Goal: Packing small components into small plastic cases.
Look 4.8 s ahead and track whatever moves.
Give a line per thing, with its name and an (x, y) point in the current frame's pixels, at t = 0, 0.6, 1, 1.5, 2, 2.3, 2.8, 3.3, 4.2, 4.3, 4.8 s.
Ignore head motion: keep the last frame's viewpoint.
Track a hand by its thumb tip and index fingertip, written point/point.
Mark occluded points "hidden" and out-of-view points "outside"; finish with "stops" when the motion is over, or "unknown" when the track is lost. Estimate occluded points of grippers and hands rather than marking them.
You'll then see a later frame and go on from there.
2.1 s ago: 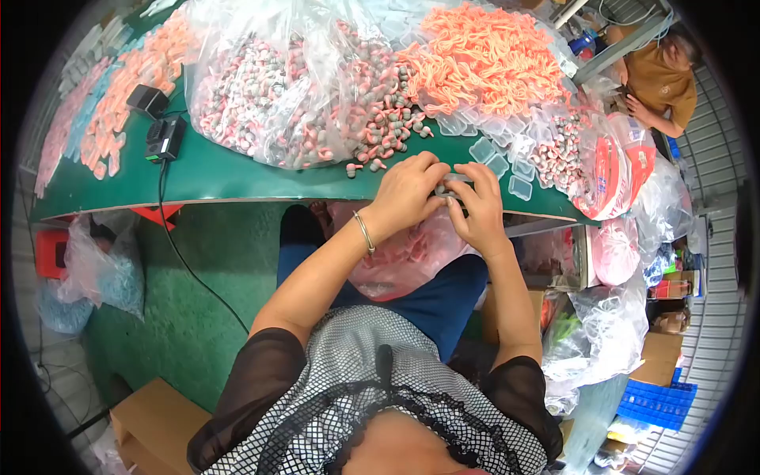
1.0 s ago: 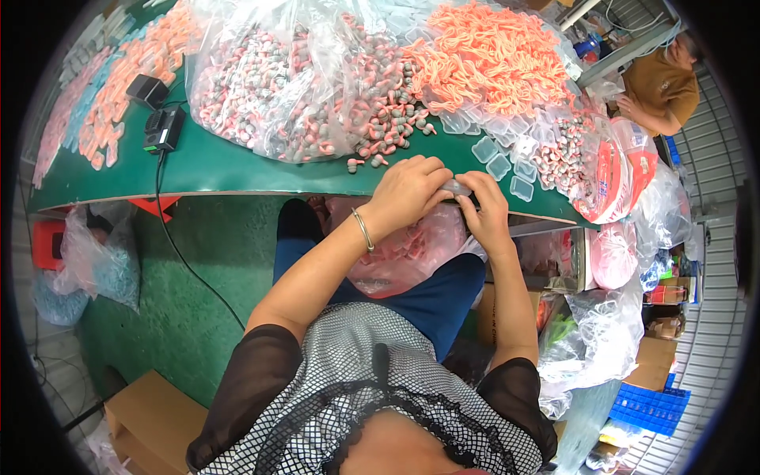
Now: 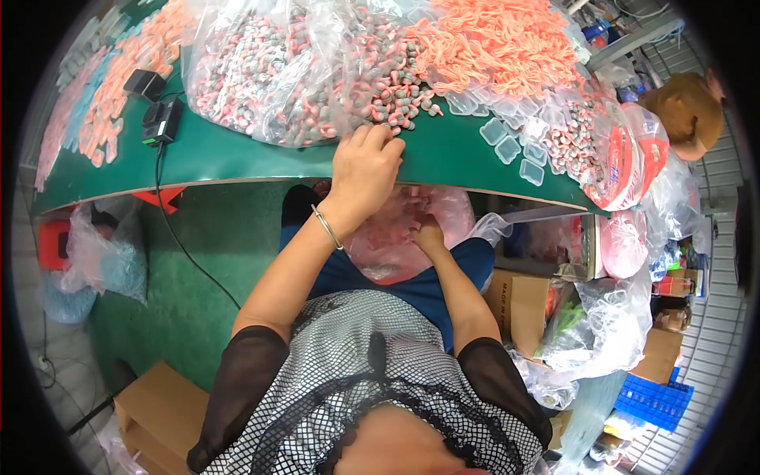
clear plastic case: (500, 140) (503, 137) (460, 144) (457, 145) stops
pink and gray earplugs: hidden hidden hidden hidden (419, 159) (419, 158) (448, 155) (450, 157) (448, 160) (448, 160) hidden
small pink and gray clip: hidden hidden hidden hidden hidden (556, 146) (491, 161) (463, 160) (459, 163) (459, 163) hidden
coiled orange cord: hidden hidden hidden hidden hidden hidden hidden hidden (472, 80) (476, 81) (451, 155)
left hand: (397, 159)/(401, 144) (406, 152)/(417, 145) (415, 161)/(426, 153) (412, 159)/(420, 149) (413, 157)/(418, 151) (413, 156)/(419, 149) (445, 155)/(444, 148) (451, 162)/(448, 150) (448, 174)/(450, 148) stops
right hand: (412, 226)/(414, 216) (511, 162)/(512, 153) (451, 167)/(457, 160) (468, 176)/(471, 161) (554, 180)/(556, 171) (554, 154)/(557, 146) (493, 165)/(495, 159) (470, 165)/(472, 160) (468, 85)/(472, 77) (486, 88)/(486, 83) (468, 167)/(465, 158)

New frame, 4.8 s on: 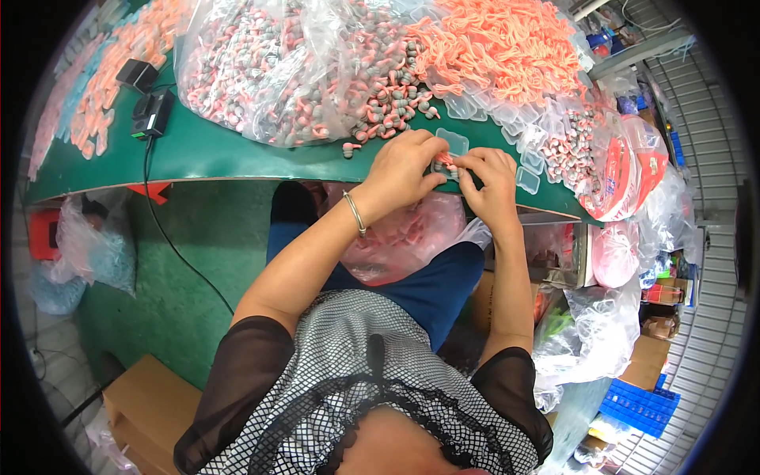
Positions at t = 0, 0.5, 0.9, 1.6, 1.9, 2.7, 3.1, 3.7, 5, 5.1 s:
clear plastic case: (450, 154) (449, 155) (449, 157) (447, 171) (424, 171) stops
clear plastic case: hidden hidden hidden hidden hidden (496, 127) (494, 167) stops
left hand: (440, 179)/(443, 148) (440, 180)/(443, 151) (440, 180)/(442, 152) (437, 175)/(434, 162) (414, 176)/(416, 164) (430, 114)/(432, 111) (428, 115)/(428, 113) (426, 117)/(428, 114) (475, 184)/(479, 172) (475, 184)/(479, 172)
right hand: (463, 172)/(460, 162) (462, 170)/(458, 161) (470, 148)/(469, 132) (446, 179)/(449, 161) (459, 126)/(465, 110) (522, 126)/(522, 117) (512, 149)/(513, 139) (515, 179)/(518, 169) (494, 182)/(497, 176) (494, 182)/(497, 175)

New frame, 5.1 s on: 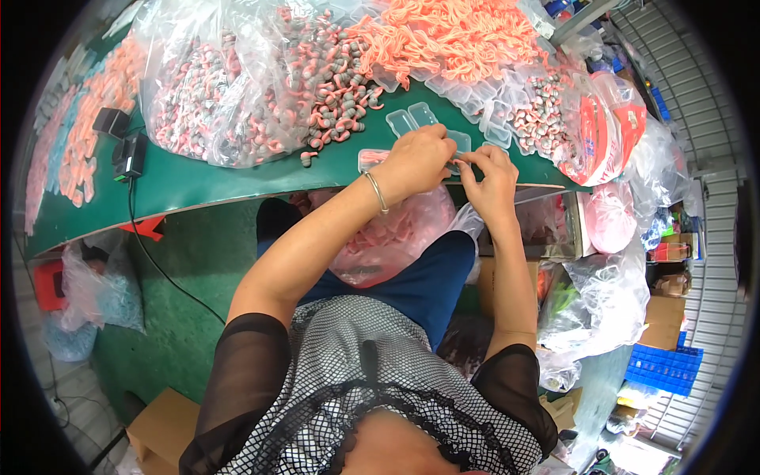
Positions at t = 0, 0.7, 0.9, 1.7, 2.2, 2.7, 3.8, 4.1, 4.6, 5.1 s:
clear plastic case: (457, 151) (457, 151) (457, 151) (452, 150) (456, 153) (456, 162) (431, 161) (431, 164) (421, 161) (408, 161)
clear plastic case: (411, 120) (411, 120) (411, 120) (411, 120) (411, 120) (411, 120) (411, 120) (419, 123) (438, 130) (443, 141)
coiled orange cord: hidden (465, 74) (466, 76) (446, 155) (456, 159) (457, 163) hidden hidden hidden hidden
left hand: (444, 171)/(446, 158) (442, 170)/(446, 150) (443, 170)/(446, 151) (440, 170)/(440, 149) (441, 167)/(441, 150) (442, 169)/(453, 133) (409, 164)/(404, 139) (421, 174)/(417, 154) (409, 165)/(418, 155) (377, 101)/(382, 97)
right hand: (464, 165)/(466, 158) (466, 81)/(461, 72) (470, 81)/(464, 74) (461, 162)/(457, 153) (467, 146)/(467, 131) (473, 165)/(473, 156) (446, 156)/(443, 141) (450, 134)/(446, 127) (447, 144)/(450, 140) (461, 146)/(461, 142)

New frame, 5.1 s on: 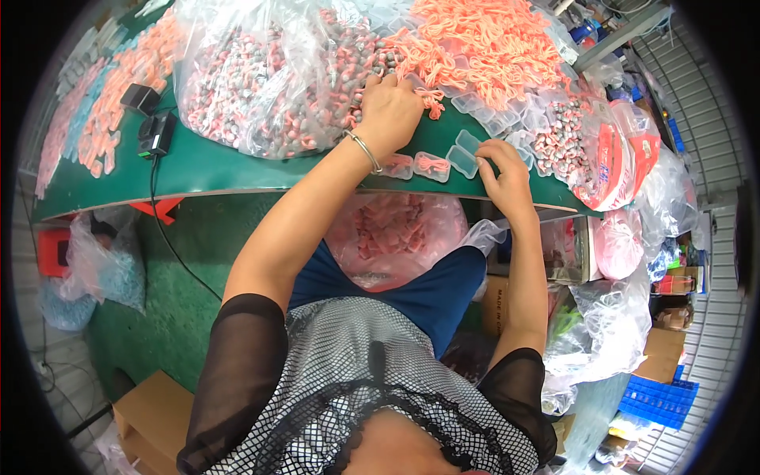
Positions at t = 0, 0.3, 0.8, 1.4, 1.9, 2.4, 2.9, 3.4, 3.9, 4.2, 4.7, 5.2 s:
clear plastic case: (465, 154) (467, 152) (467, 152) (467, 152) (467, 152) (468, 158) (465, 150) (467, 152) (469, 153) (469, 159) (479, 162) (468, 171)
clear plastic case: (522, 152) (522, 152) (522, 152) (522, 152) (522, 152) (522, 152) (522, 152) (522, 152) (522, 152) (522, 152) (522, 152) (516, 172)
small pink and gray clip: hidden hidden (537, 147) (465, 155) (466, 158) (465, 165) (465, 165) hidden hidden hidden hidden hidden
coiled orange cord: hidden hidden hidden hidden (432, 110) (437, 111) (479, 129) (462, 156) (464, 161) hidden hidden hidden
left hand: (405, 111)/(409, 108) (414, 117)/(413, 116) (408, 130)/(407, 128) (457, 154)/(456, 148) (456, 162)/(455, 147) (456, 168)/(453, 149) (455, 168)/(454, 150) (453, 168)/(451, 151) (456, 168)/(459, 141) (459, 164)/(461, 147) (465, 165)/(462, 156) (451, 187)/(455, 162)
right hand: (480, 161)/(481, 157) (541, 160)/(544, 153) (540, 154)/(543, 152) (472, 167)/(473, 161) (479, 158)/(476, 154) (440, 113)/(443, 103) (478, 136)/(481, 130) (477, 158)/(474, 150) (484, 150)/(485, 137) (479, 171)/(481, 155) (477, 172)/(482, 157) (506, 178)/(519, 163)

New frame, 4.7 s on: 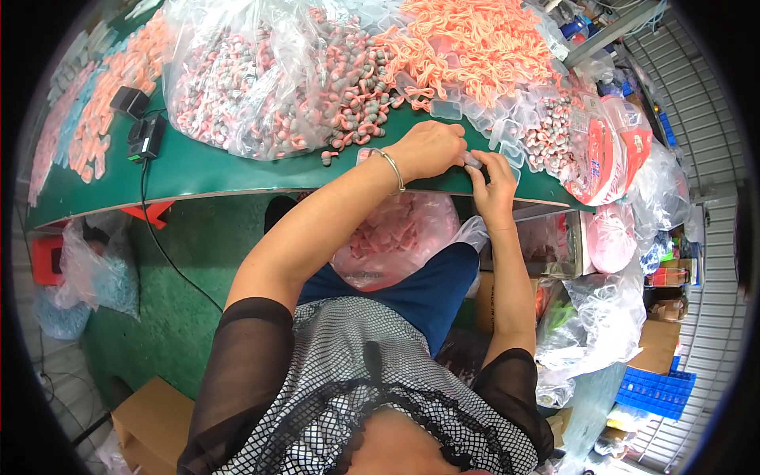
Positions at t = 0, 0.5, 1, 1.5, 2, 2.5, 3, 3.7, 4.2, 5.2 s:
clear plastic case: (471, 159) (460, 169) (462, 170) (462, 170) (462, 170) (465, 183) (454, 184) (449, 179) stops
clear plastic case: (512, 147) (508, 169) (495, 164) (499, 154) (481, 145) (475, 152) stops
pink and gray earplugs: hidden hidden hidden hidden hidden hidden hidden hidden (420, 108) (467, 142)
left hand: (457, 163)/(454, 153) (443, 184)/(447, 159) (430, 187)/(440, 154) (471, 165)/(482, 139) (462, 156)/(461, 148) (467, 175)/(466, 156) (455, 174)/(456, 159) (387, 120)/(394, 114) (397, 128)/(400, 126) (465, 150)/(469, 147)
right hand: (469, 169)/(474, 154) (498, 175)/(511, 160) (492, 183)/(504, 168) (500, 170)/(508, 155) (510, 158)/(509, 146) (491, 173)/(488, 165) (528, 140)/(532, 144) (531, 141)/(532, 141) (536, 151)/(535, 147) (537, 147)/(537, 145)

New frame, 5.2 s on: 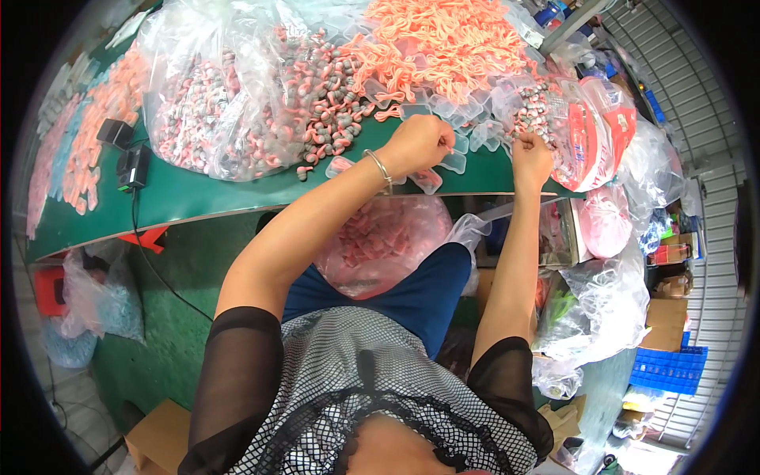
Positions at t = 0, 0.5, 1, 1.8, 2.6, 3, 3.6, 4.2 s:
small pink and gray clip: (519, 137) (508, 133) (465, 160) (451, 159) hidden hidden hidden hidden
left hand: (443, 149)/(446, 146) (440, 158)/(444, 151) (440, 167)/(446, 150) (442, 168)/(443, 154) (442, 165)/(449, 130) (442, 166)/(445, 147) (438, 170)/(443, 132) (429, 170)/(440, 150)
right hand: (518, 139)/(518, 137) (506, 138)/(509, 137) (474, 163)/(474, 158) (460, 157)/(462, 150) (467, 157)/(466, 149) (469, 151)/(464, 142) (457, 163)/(456, 148) (449, 176)/(451, 158)

